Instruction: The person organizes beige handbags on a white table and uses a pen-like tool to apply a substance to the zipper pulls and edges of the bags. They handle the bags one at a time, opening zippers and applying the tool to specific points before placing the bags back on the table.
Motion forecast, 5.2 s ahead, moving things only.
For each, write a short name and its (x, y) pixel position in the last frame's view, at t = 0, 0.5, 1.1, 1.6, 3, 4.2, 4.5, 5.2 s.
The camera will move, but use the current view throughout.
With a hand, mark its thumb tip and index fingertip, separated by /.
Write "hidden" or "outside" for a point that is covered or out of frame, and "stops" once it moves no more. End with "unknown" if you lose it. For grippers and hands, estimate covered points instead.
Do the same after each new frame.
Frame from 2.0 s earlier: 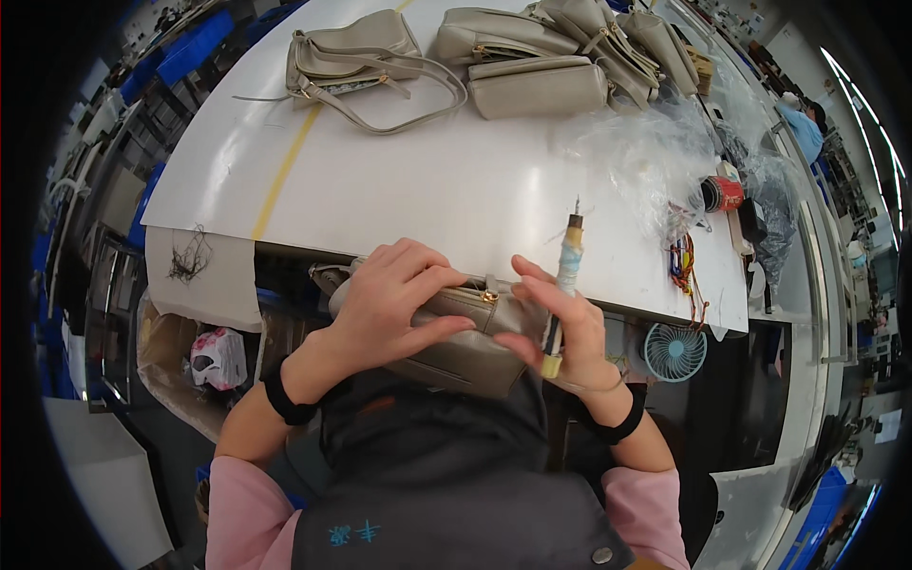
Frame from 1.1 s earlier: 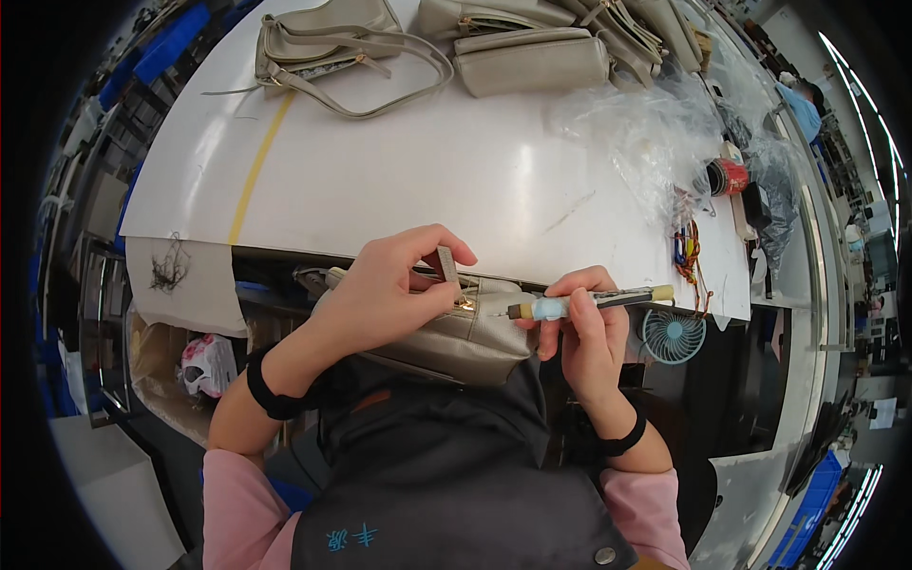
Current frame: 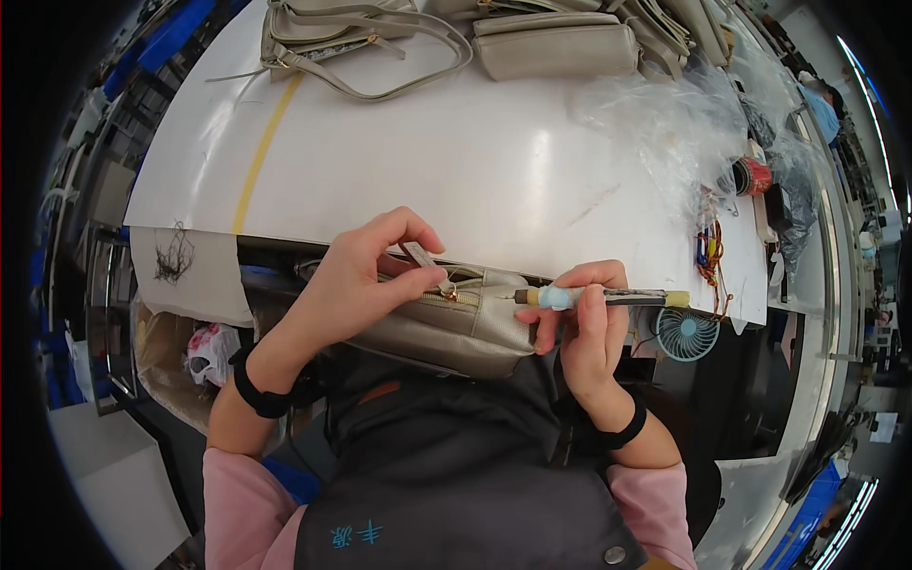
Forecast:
pen-like tool wrapped in tape: (598, 298) (597, 304) (587, 319) (586, 320) (597, 302) (609, 294) (628, 305) (733, 257)
beige handbag with bundled strap: (435, 322) (438, 321) (435, 324) hidden (441, 321) (445, 320) (443, 317) (218, 153)
left hand: (441, 280)/(431, 265) (461, 314)/(457, 302) (466, 314)/(461, 306) unknown
right hand: (587, 288)/(568, 281) (576, 294)/(564, 288) (548, 309)/(550, 306) (543, 309)/(548, 309) (576, 287)/(569, 291) (609, 275)/(582, 281) (639, 292)/(607, 286) (754, 250)/(719, 229)

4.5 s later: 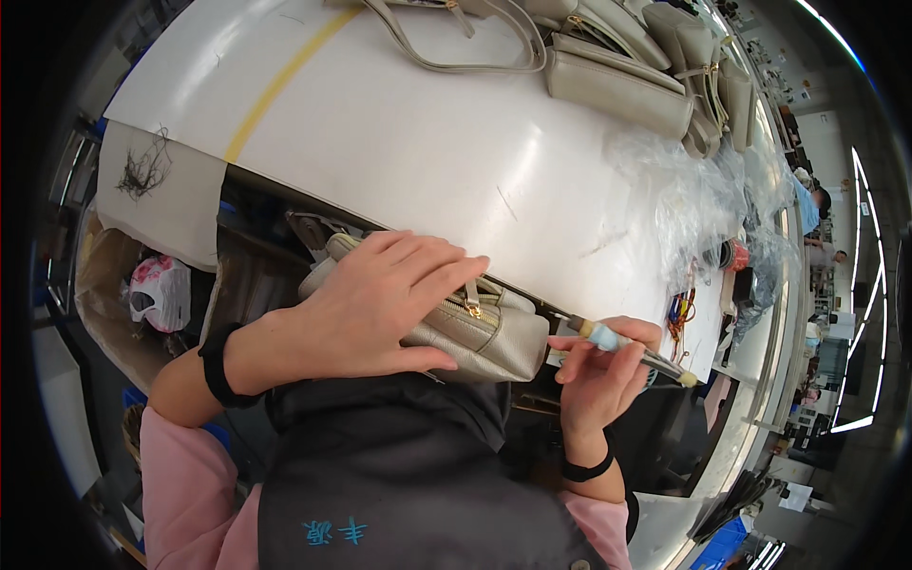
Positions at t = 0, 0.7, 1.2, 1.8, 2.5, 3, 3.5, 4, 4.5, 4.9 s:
pen-like tool wrapped in tape: (628, 349) (719, 330) (704, 297) (703, 300) (701, 334) (707, 347) (731, 398) (565, 359) (574, 356) (553, 369)
beige handbag with bundled strap: (442, 316) (250, 64) (213, 42) stops
beige handbag with long loose strap: outside outside outside outside (414, 8) outside (432, 332) stops
left hand: (450, 350)/(471, 279) (148, 22)/(155, 37) (375, 56)/(383, 12) outside (419, 54)/outside (391, 29)/(408, 5) (396, 303)/(434, 277) (450, 343)/(506, 307) (500, 273)/(513, 243) (488, 326)/(517, 304)
right hand: (644, 342)/(611, 327) (738, 329)/(713, 304) (714, 287)/(692, 273) (707, 289)/(695, 278) (705, 323)/(690, 309) (711, 335)/(699, 322) (743, 389)/(745, 344) (530, 343)/(561, 327) (532, 340)/(568, 322) (519, 350)/(545, 340)

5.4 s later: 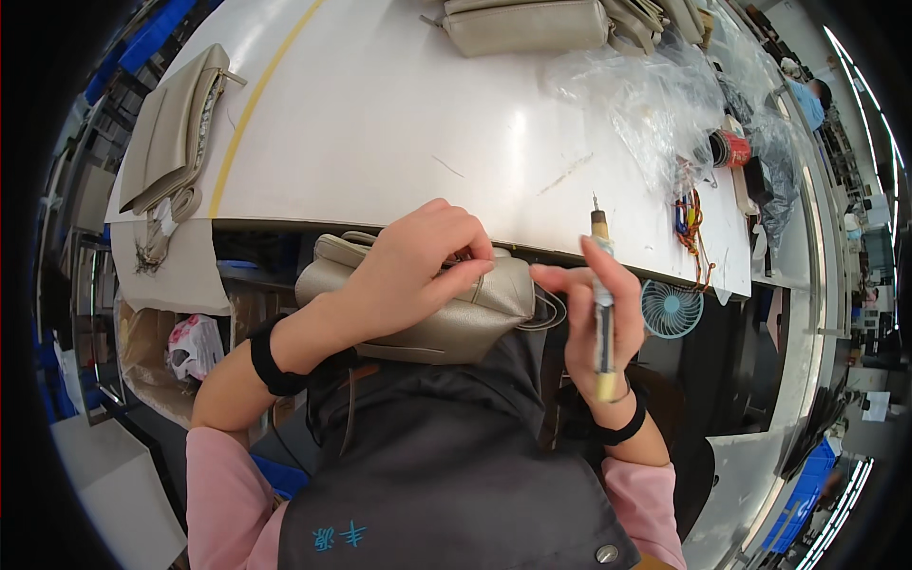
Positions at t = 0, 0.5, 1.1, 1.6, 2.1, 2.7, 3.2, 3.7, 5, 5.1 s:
pen-like tool wrapped in tape: (604, 302) (580, 303) (575, 305) (588, 297) (588, 267) (575, 261) (574, 264) (623, 256) (532, 303) (544, 293)
beige handbag with long loose strap: (425, 302) (422, 303) (424, 304) (425, 305) (429, 303) (428, 297) (427, 298) (412, 295) (383, 315) (391, 309)
right hand: (565, 280)/(576, 249) (559, 286)/(545, 285) (549, 290)/(539, 285) (570, 280)/(552, 282) (576, 250)/(550, 263) (544, 251)/(528, 268) (538, 255)/(530, 262) (630, 244)/(597, 235) (494, 289)/(493, 262) (505, 281)/(503, 251)

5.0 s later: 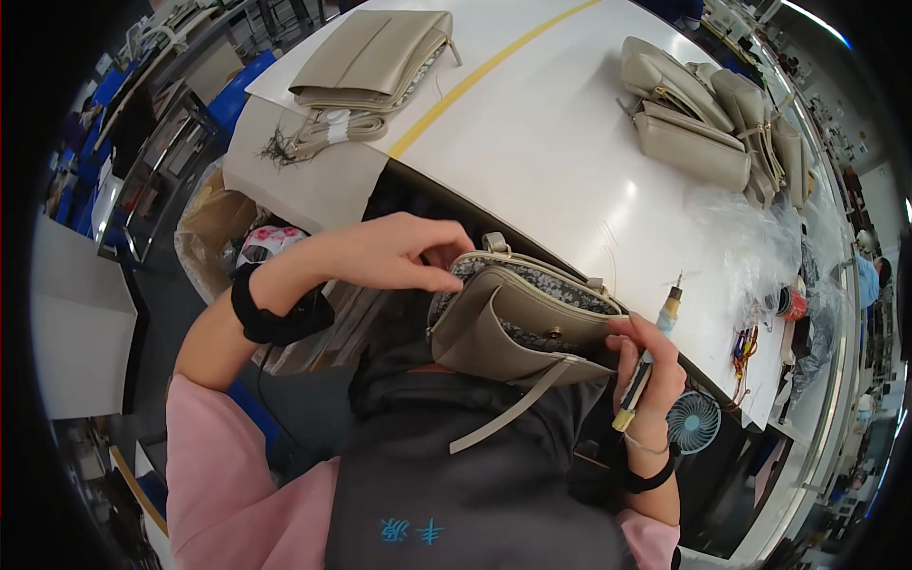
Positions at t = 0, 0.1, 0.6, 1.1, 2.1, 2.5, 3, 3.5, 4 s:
pen-like tool wrapped in tape: (648, 355) (655, 352) (698, 369) (745, 458) (649, 350) (643, 313) (636, 304) (634, 288) (612, 283)
beige handbag with long loose strap: (522, 319) (523, 318) (549, 331) (555, 410) (515, 305) (532, 326) (527, 324) (521, 323) (518, 323)
left hand: (456, 280)/(464, 265) (461, 290)/(454, 278) (570, 278)/(572, 267) (588, 312)/(611, 313) (540, 252)/(522, 251) (543, 219)/(545, 233) (514, 269)/(530, 253) (526, 251)/(526, 243) (528, 245)/(519, 238)
right hand: (623, 335)/(635, 315) (628, 334)/(642, 311) (664, 345)/(691, 325) (751, 410)/(788, 382) (609, 329)/(638, 312) (608, 298)/(631, 275) (601, 292)/(622, 264) (624, 271)/(601, 267) (586, 272)/(581, 266)

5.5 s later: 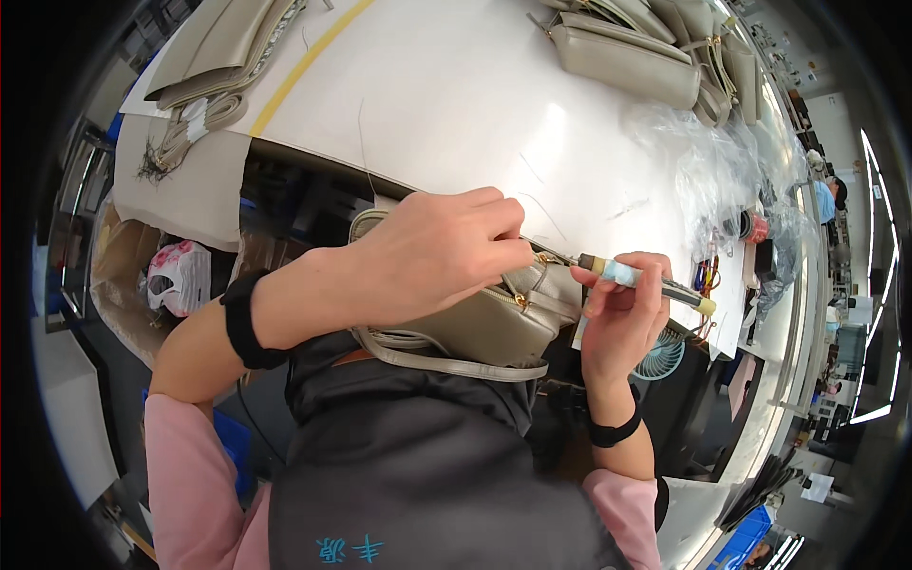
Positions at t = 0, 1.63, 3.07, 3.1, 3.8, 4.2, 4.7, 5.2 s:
pen-like tool wrapped in tape: (644, 282) (599, 290) (758, 384) (761, 390) (744, 344) (744, 343) (742, 355) (740, 362)
beige handbag with long loose strap: (473, 292) (461, 302) (454, 293) (455, 279) outside stops
beige zippered handbag: (620, 11) (620, 11) (620, 11) (620, 11) (620, 11) outside outside (591, 60)
left hand: (489, 268)/(513, 250) (508, 244)/(496, 233) (436, 298)/(428, 249) (428, 282)/(416, 225) outside (579, 15)/outside outside outside
right hand: (654, 263)/(619, 263) (564, 269)/(567, 268) (774, 378)/(761, 354) (776, 385)/(765, 360) (754, 339)/(741, 328) (749, 332)/(738, 325) (750, 344)/(736, 337) (750, 356)/(734, 343)

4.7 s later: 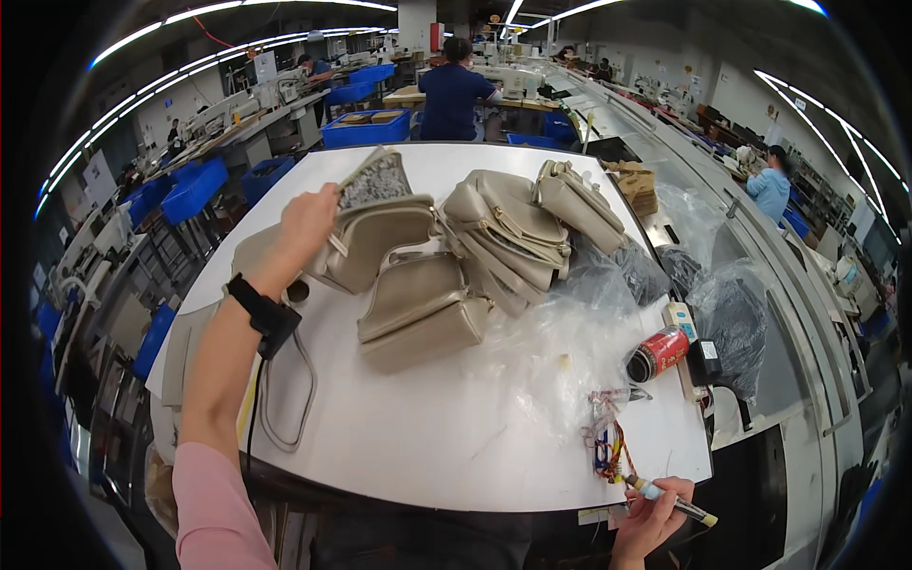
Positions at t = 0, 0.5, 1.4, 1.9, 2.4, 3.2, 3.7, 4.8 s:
pen-like tool wrapped in tape: (671, 500) (639, 526) outside (484, 560) (438, 544) (440, 552) (425, 549) (465, 553)
beige zippered handbag: (370, 228) (336, 400) (299, 547) (366, 547) (361, 544) (367, 550) (354, 547) (367, 551)
left hand: (330, 207)/(331, 191) (267, 372)/(275, 359) (288, 525)/(273, 516) (379, 538)/(365, 529) (393, 533)/(393, 517) (340, 542)/(345, 534) (385, 563)/(379, 540) (392, 548)/(384, 545)
right hand: (675, 487)/(659, 486) (644, 519)/(628, 511) outside/(632, 553) (458, 547)/(458, 534) (413, 548)/(410, 523) (413, 561)/(409, 533) (398, 552)/(390, 538) (442, 548)/(436, 547)

